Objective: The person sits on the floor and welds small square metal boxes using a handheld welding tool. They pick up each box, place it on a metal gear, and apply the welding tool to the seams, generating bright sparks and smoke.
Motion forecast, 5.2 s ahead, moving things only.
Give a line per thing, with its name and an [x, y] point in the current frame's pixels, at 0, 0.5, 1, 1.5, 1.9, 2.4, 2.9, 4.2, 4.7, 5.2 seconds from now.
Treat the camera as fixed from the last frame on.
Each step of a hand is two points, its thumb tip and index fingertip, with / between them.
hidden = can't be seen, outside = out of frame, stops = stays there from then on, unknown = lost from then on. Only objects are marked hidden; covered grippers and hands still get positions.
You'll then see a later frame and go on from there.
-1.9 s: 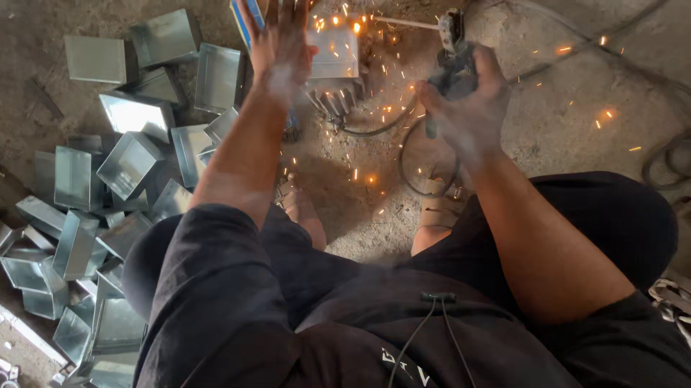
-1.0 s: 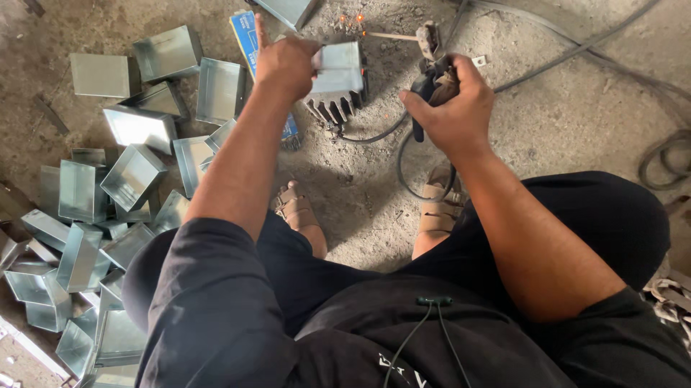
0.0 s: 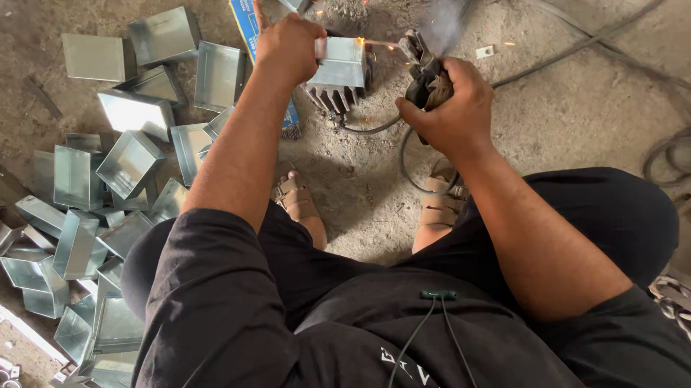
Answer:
welding electrode holder with rod: [425, 78] [434, 84] [434, 69] [466, 41] [462, 46] [480, 69] [457, 75] [481, 41] [445, 69] [426, 86]
small galvanized metal box: [337, 63] [337, 62] [337, 62] [308, 27] outside hidden hidden hidden hidden hidden
small galvanized metal box: [219, 124] [219, 124] [219, 124] [219, 124] [219, 124] [219, 124] [219, 127] [330, 55] [330, 58] [325, 58]
left hand: [306, 61]/[322, 35] [304, 54]/[309, 43] [318, 44]/[311, 41] [297, 47]/[308, 30] outside [288, 110]/[285, 124] [261, 102]/[267, 122] [301, 58]/[310, 36] [298, 67]/[306, 45] [300, 70]/[294, 40]
right hand: [404, 100]/[429, 69] [409, 100]/[427, 74] [409, 90]/[445, 63] [435, 60]/[462, 48] [431, 63]/[463, 43] [492, 33]/[467, 58] [456, 50]/[450, 67] [463, 53]/[476, 50] [419, 96]/[453, 58] [403, 114]/[437, 70]

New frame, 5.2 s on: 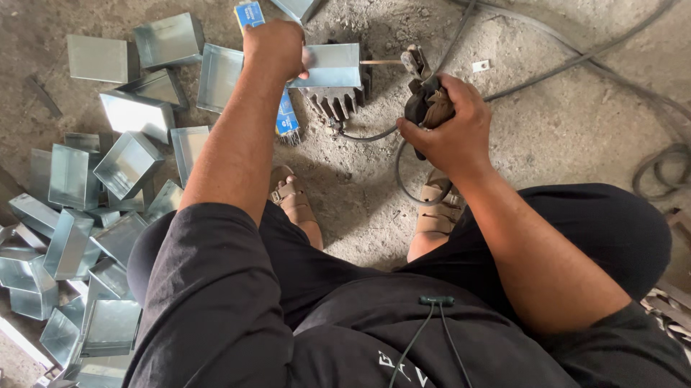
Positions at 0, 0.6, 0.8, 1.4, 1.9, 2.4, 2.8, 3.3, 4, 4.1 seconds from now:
welding electrode holder with rod: [423, 96] [419, 95] [420, 93] [440, 79] [451, 72] [427, 81] [421, 81] [420, 83] [433, 68] [434, 68]
small galvanized metal box: [328, 66] [328, 66] [326, 68] [329, 60] [331, 69] [337, 56] [338, 55] [337, 56] [337, 59] [329, 59]
left hand: [302, 78]/[296, 49] [301, 77]/[292, 52] [302, 78]/[289, 50] [306, 65]/[293, 22] [310, 83]/[323, 71] [304, 59]/[316, 41] [300, 56]/[318, 40] [304, 60]/[309, 47] [312, 68]/[314, 47] [304, 77]/[313, 62]
right hand: [401, 122]/[435, 81] [399, 122]/[430, 81] [400, 121]/[423, 85] [412, 104]/[443, 72] [422, 92]/[451, 69] [399, 108]/[436, 70] [396, 108]/[433, 68] [396, 109]/[424, 70] [404, 97]/[438, 61] [404, 95]/[438, 62]

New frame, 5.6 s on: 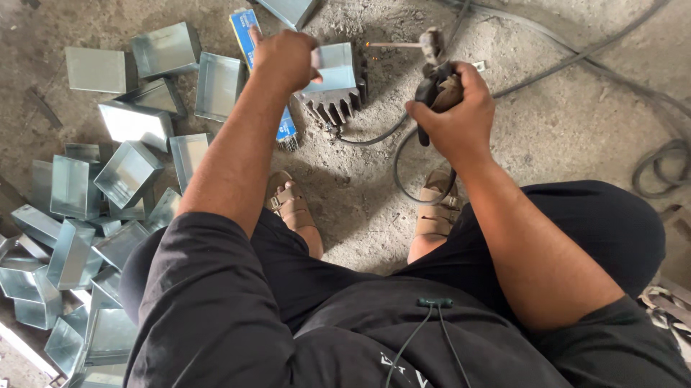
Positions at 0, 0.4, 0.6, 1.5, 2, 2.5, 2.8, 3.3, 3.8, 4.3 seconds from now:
welding electrode holder with rod: [434, 80] [415, 91] [415, 90] [422, 84] [432, 78] [424, 78] [429, 74] [421, 81] [409, 89] [410, 89]
small galvanized metal box: [328, 68] [325, 69] [325, 68] [326, 69] [311, 51] [325, 55] [328, 63] [328, 71] [329, 75] hidden
left hand: [315, 80]/[315, 54] [303, 81]/[289, 59] [303, 81]/[289, 60] [303, 74]/[290, 54] [310, 94]/[315, 80] [299, 66]/[308, 42] [299, 53]/[301, 40] [300, 70]/[309, 57] [297, 69]/[311, 60] [292, 71]/[295, 67]
right hand: [410, 104]/[444, 75] [395, 119]/[426, 81] [395, 118]/[425, 81] [399, 111]/[428, 74] [406, 103]/[440, 71] [400, 101]/[432, 71] [404, 99]/[436, 70] [397, 104]/[433, 69] [389, 115]/[421, 74] [393, 112]/[409, 79]

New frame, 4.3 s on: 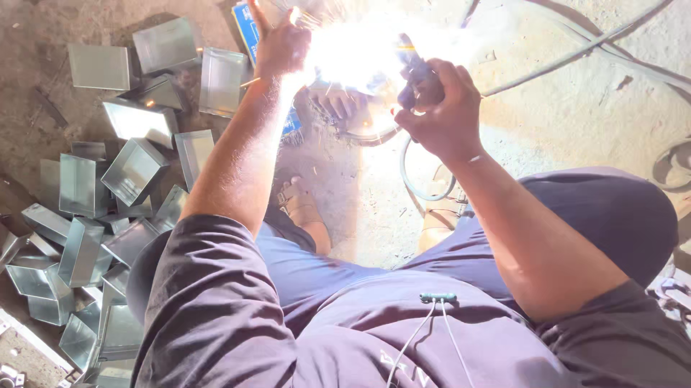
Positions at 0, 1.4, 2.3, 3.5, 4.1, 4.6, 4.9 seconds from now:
welding electrode holder with rod: [419, 81] [467, 46] [439, 67] [467, 63] [465, 55] [434, 83] [427, 87]
small galvanized metal box: hidden hidden [258, 162] [327, 68] stops
left hand: [296, 64]/[299, 59] outside [301, 141]/[289, 151] [325, 60]/[305, 37] [296, 68]/[312, 35] [307, 76]/[292, 54] [307, 77]/[290, 50]
right hand: [401, 105]/[418, 71] [438, 58]/[465, 40] [419, 72]/[441, 48] [443, 75]/[469, 56] [440, 70]/[461, 48] [410, 109]/[448, 67] [405, 115]/[437, 73]

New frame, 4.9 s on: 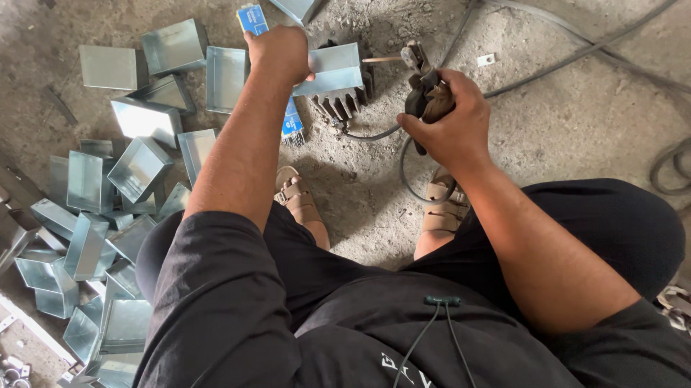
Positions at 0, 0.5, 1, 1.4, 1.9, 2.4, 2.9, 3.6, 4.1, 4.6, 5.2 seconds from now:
welding electrode holder with rod: [424, 89] [422, 90] [424, 89] [430, 83] [431, 77] [438, 74] [434, 74] [421, 84] [424, 86] [436, 67] [443, 63]
small galvanized metal box: [329, 69] [331, 69] [326, 70] [331, 68] [329, 67] [326, 73] [342, 67] [338, 68] [329, 67] [320, 66] [305, 63]
left hand: [309, 79]/[293, 53] [309, 79]/[290, 50] [301, 71]/[287, 45] [311, 80]/[291, 40] [305, 63]/[298, 1] [330, 92]/[336, 86] [316, 75]/[326, 49] [308, 73]/[315, 60] [312, 67]/[309, 53] [316, 82]/[320, 69] [286, 67]/[278, 68]
right hand: [402, 117]/[434, 76] [400, 117]/[430, 78] [403, 114]/[422, 81] [406, 107]/[433, 70] [408, 102]/[440, 68] [413, 95]/[445, 67] [408, 97]/[443, 65] [399, 110]/[425, 74] [403, 108]/[425, 70] [407, 90]/[443, 58] [415, 86]/[443, 59]

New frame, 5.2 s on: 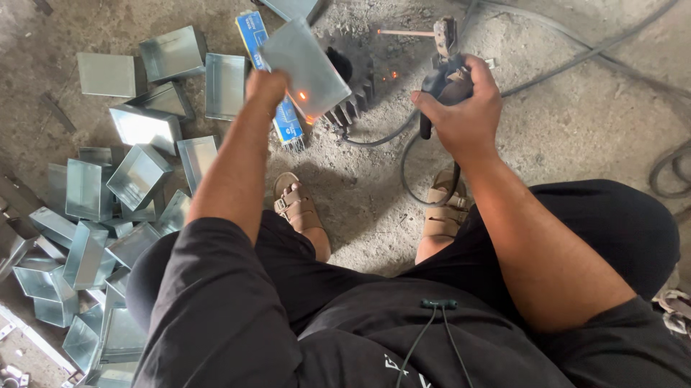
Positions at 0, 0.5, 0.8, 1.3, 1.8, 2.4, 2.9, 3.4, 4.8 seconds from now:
welding electrode holder with rod: [443, 71] [443, 72] [425, 88] [414, 98] [415, 99] [435, 80] [441, 76] [419, 88] [431, 74]
small galvanized metal box: [303, 70] [334, 71] [332, 72] [330, 71] [330, 65] [330, 58] [323, 75] [334, 77] [334, 74]
left hand: [285, 74]/[276, 75] [318, 76]/[324, 50] [308, 79]/[314, 55] [310, 79]/[312, 57] [301, 62]/[297, 48] [311, 62]/[309, 27] [299, 60]/[304, 61] [306, 81]/[311, 66] [307, 72]/[319, 58]
right hand: [415, 94]/[443, 67] [415, 94]/[448, 67] [403, 115]/[436, 78] [396, 126]/[426, 84] [395, 125]/[416, 87] [410, 105]/[447, 67] [414, 100]/[442, 67] [397, 115]/[428, 78] [404, 98]/[435, 70]

